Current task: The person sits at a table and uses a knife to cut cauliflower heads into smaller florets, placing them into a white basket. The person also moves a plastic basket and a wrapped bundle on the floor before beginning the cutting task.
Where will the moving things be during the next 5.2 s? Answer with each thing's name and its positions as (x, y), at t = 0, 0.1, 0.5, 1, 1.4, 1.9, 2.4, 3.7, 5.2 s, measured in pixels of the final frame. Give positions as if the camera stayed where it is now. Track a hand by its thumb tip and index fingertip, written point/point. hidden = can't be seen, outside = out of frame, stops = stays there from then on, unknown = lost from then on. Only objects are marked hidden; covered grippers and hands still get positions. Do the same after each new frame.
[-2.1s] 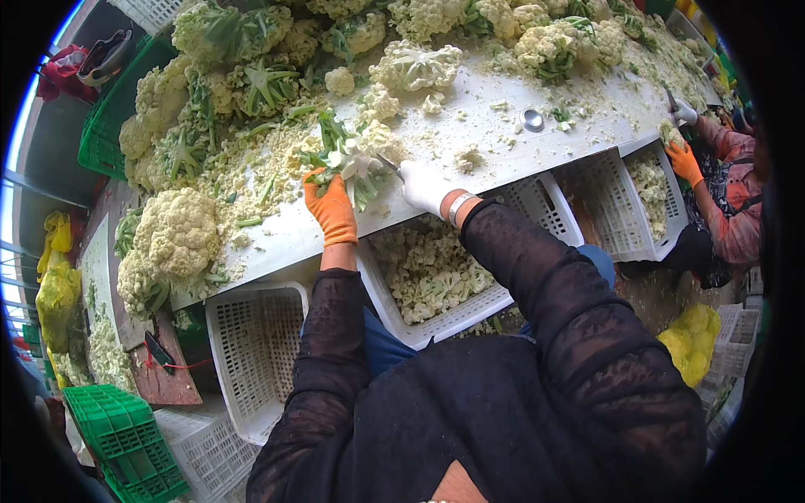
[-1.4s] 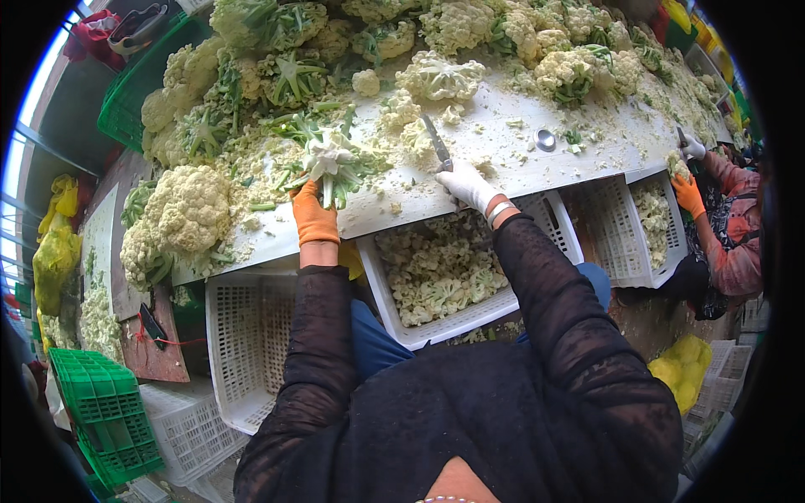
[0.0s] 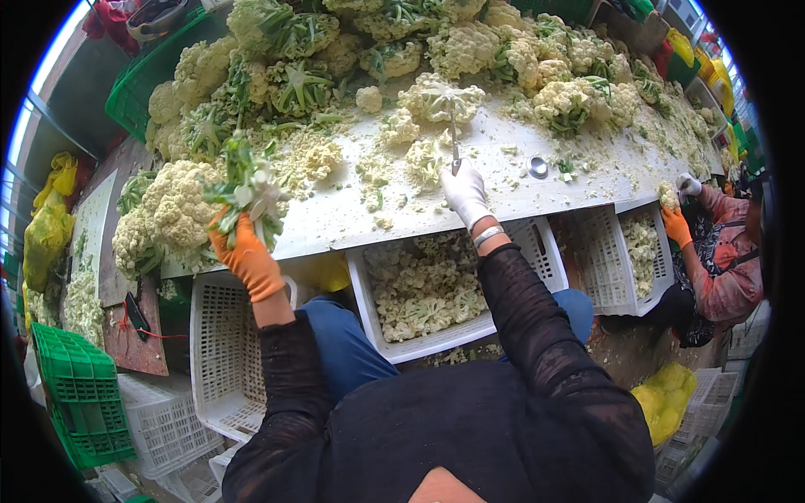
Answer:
kitchen knife: (454, 141) (454, 135) (407, 141) (419, 210) (393, 190) (417, 139) (407, 203) (428, 195) (433, 241)
leafy cauliflower core: (249, 191) (221, 232) (258, 353) stops
white cauliflower chunk: (425, 162) (425, 162) (382, 176) (390, 201) (387, 187) (355, 179) (389, 197) (414, 202) (431, 230)
left hand: (239, 214)/(230, 209) (214, 260)/(205, 254) (325, 211)/(314, 201) (358, 175)/(396, 176) (353, 168)/(379, 164) (322, 158)/(350, 152) (354, 164)/(399, 164) (376, 180)/(416, 184) (392, 194)/(427, 202)
right hand: (437, 168)/(448, 168) (433, 159)/(443, 160) (403, 180)/(414, 169) (449, 222)/(449, 218) (429, 187)/(421, 183) (426, 171)/(428, 165) (434, 231)/(431, 223) (444, 236)/(441, 227) (445, 268)/(450, 261)

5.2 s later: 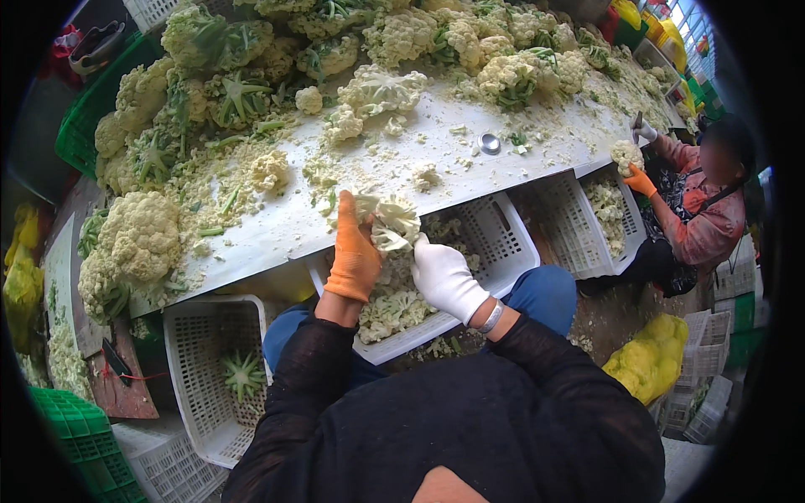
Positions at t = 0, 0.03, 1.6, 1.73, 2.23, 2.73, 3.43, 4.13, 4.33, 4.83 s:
kitchen knife: (396, 234) (400, 236) (388, 120) (356, 96) (371, 116) (374, 200) (342, 184) (353, 206) (349, 201) (361, 197)
cauliflower chunk with green leaf: (341, 124) (341, 124) (341, 124) (342, 123) (339, 155) (340, 188) (322, 191) (326, 190) (326, 194) (339, 185)
left hand: (345, 191)/(384, 194) (359, 200)/(391, 203) (404, 218)/(395, 220) (391, 207)/(386, 205) (308, 183)/(324, 185) (304, 176)/(336, 172) (284, 182)/(310, 178) (271, 177)/(321, 173) (285, 179)/(320, 189) (301, 177)/(325, 171)
right hand: (412, 259)/(416, 252) (420, 261)/(423, 254) (389, 143)/(397, 133) (354, 125)/(366, 115) (362, 152)/(363, 143) (402, 215)/(397, 203) (354, 211)/(355, 205) (372, 225)/(378, 220) (366, 233)/(367, 233) (376, 230)/(375, 225)

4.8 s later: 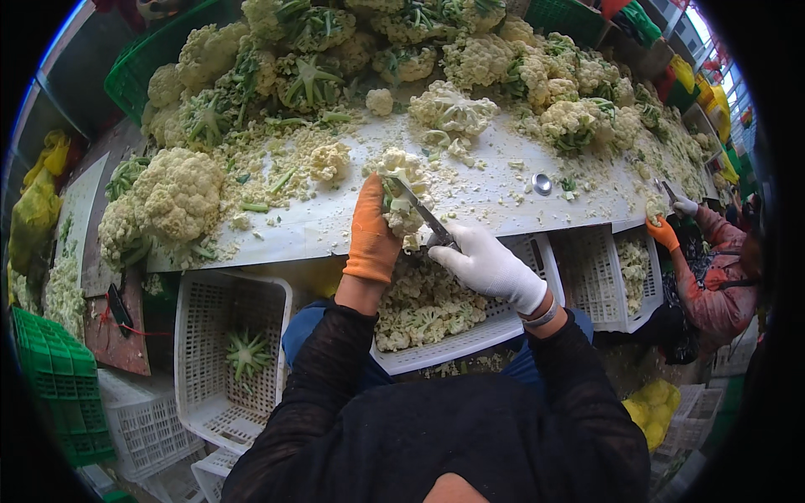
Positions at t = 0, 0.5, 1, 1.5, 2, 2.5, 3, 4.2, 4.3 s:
kitchen knife: (421, 211) (413, 215) (395, 217) (423, 238) (468, 212) (348, 129) (363, 160) (418, 223) (430, 220)
cauliflower chunk with green leaf: (401, 195) (393, 199) (381, 203) (413, 226) hidden hidden hidden hidden hidden
yellowish cauliflower chunk: (327, 162) (327, 162) (327, 162) (327, 162) (327, 162) (333, 160) (345, 200) (397, 231) (403, 237)
left hand: (364, 178)/(388, 178) (360, 177)/(390, 175) (338, 177)/(376, 176) (356, 193)/(395, 188) (411, 226)/(411, 227) (325, 198)/(321, 197) (328, 182)/(347, 177) (374, 191)/(401, 195) (381, 195)/(407, 195)
right hand: (430, 246)/(428, 241) (411, 251)/(418, 243) (398, 254)/(403, 247) (425, 261)/(432, 257) (460, 243)/(463, 238) (329, 161)/(349, 134) (362, 210)/(361, 173) (422, 261)/(414, 252) (428, 259)/(425, 261)

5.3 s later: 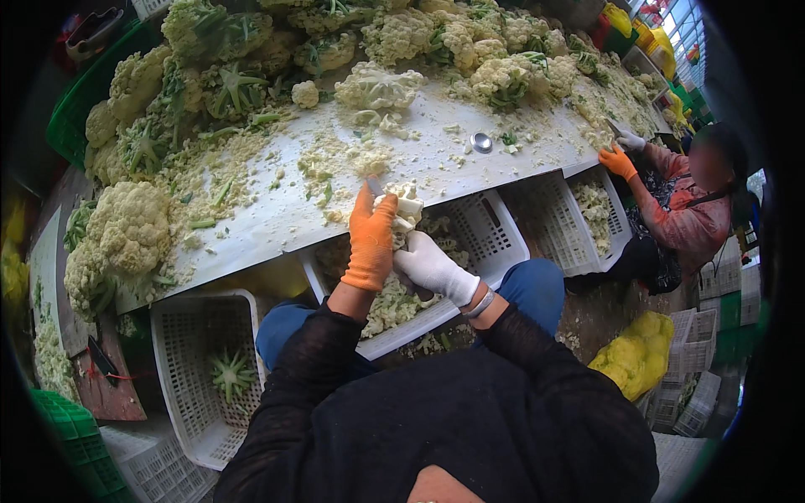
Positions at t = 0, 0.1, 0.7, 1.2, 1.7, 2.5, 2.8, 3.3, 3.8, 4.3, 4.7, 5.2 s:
kitchen knife: (377, 191) (388, 191) (411, 216) (434, 230) (364, 142) (405, 94) (409, 99) (397, 111) (397, 121) (435, 83) (442, 92) (392, 194)
yellowish cauliflower chunk: (401, 211) (412, 215) (394, 214) (413, 237) hidden hidden hidden hidden hidden hidden hidden hidden
large trimmed cauliflower section: (377, 89) (377, 89) (377, 89) (377, 89) (377, 89) (382, 83) (388, 91) (377, 105) (379, 107) (384, 111) (376, 107) (376, 107)
white cauliflower floret: hidden hidden hidden hidden hidden hidden hidden (405, 89) (405, 89) (418, 98) (412, 104) (372, 166)
left hand: (388, 193)/(383, 177) (393, 197)/(390, 180) (388, 204)/(381, 190) (402, 225)/(400, 211) (379, 207)/(376, 203) (359, 77)/(350, 68) (373, 82)/(366, 72) (358, 107)/(352, 93) (355, 107)/(351, 94) (357, 109)/(354, 94) (381, 97)/(373, 93) (336, 147)/(364, 155)
right hand: (393, 252)/(392, 254) (399, 257)/(399, 263) (414, 250)/(419, 246) (432, 256)/(430, 256) (374, 177)/(380, 155) (395, 101)/(398, 116) (400, 110)/(401, 125) (392, 127)/(399, 139) (392, 134)/(408, 144) (420, 86)/(424, 99) (423, 102)/(419, 119) (399, 213)/(398, 206)

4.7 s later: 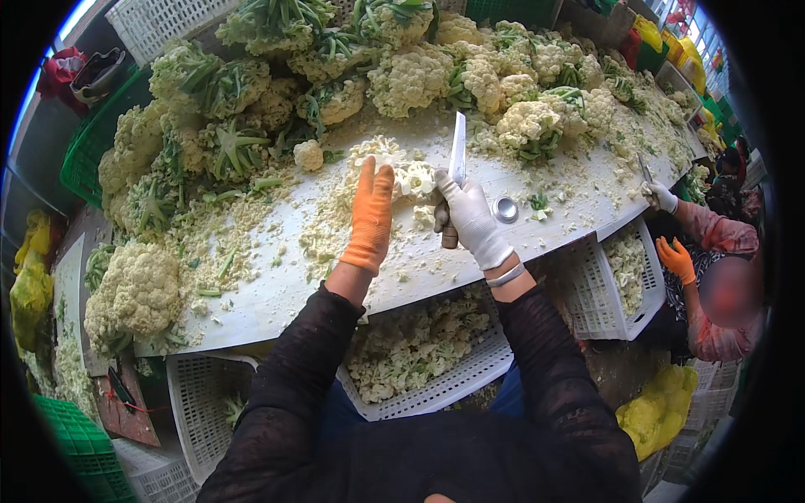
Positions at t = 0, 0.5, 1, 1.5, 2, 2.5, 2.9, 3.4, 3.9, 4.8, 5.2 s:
kitchen knife: (457, 157) (392, 287) (388, 269) (446, 270) (448, 151) (380, 251) (379, 288) (374, 288) (429, 308) (370, 208) (363, 245)
white cauliflower floret: (418, 180) (368, 260) (389, 269) (402, 310) hidden hidden hidden hidden hidden hidden hidden
small white floret: hidden hidden hidden hidden (433, 176) (358, 274) (365, 287) (370, 300) (441, 313) hidden hidden
floret with curved stem: (381, 223) (381, 223) (381, 223) (381, 223) (381, 223) (381, 223) (381, 223) (381, 223) (381, 223) (366, 237) (361, 297)
left hand: (382, 170)/(378, 159) (327, 239)/(366, 237) (340, 248)/(385, 247) (412, 311)/(405, 290) (389, 280)/(395, 271) (321, 256)/(357, 248) (319, 261)/(376, 264) (339, 272)/(374, 279) (420, 310)/(409, 298) (330, 278)/(332, 262) (335, 265)/(353, 264)
right hand: (433, 173)/(430, 190) (398, 310)/(399, 299) (397, 303)/(398, 300) (451, 296)/(447, 303) (426, 168)/(435, 159) (380, 290)/(381, 261) (385, 317)/(389, 318) (383, 318)/(387, 319) (432, 335)/(436, 341) (377, 237)/(382, 228) (369, 277)/(371, 266)

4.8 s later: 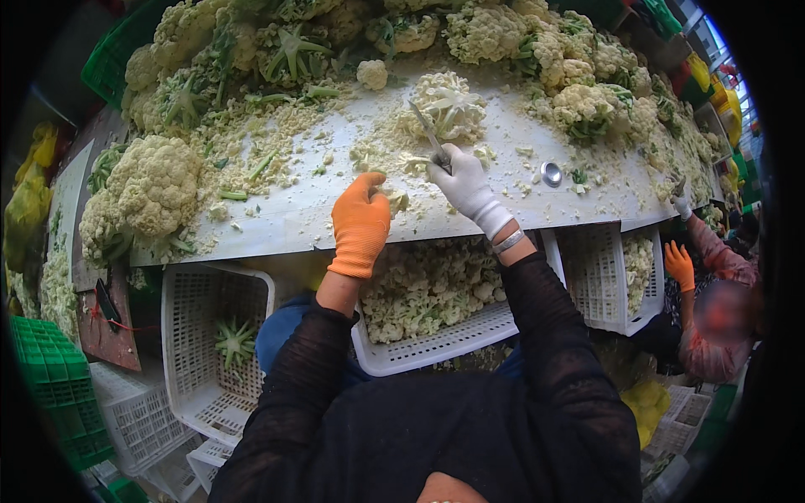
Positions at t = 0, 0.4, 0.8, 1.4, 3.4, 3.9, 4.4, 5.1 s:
kitchen knife: (429, 136) (426, 165) (411, 202) (496, 134) (506, 191) (475, 194) (413, 169) (414, 159)
large trimmed cauliflower section: (443, 108) (443, 108) (443, 108) (443, 108) (448, 121) (427, 147) (420, 147) (447, 140)
floret with curved stem: (418, 165) (408, 221) (402, 220) hidden hidden hidden hidden hidden
left hand: (378, 196)/(381, 181) (393, 180)/(405, 186) (382, 183)/(387, 182) (430, 232)/(424, 219) (407, 133)/(390, 112) (388, 173)/(357, 140) (387, 176)/(365, 150) (361, 170)/(341, 150)
right hand: (431, 166)/(437, 159) (427, 199)/(428, 189) (416, 230)/(421, 229) (477, 154)/(490, 144) (506, 218)/(509, 199) (476, 218)/(481, 209) (425, 204)/(437, 204) (416, 186)/(423, 194)

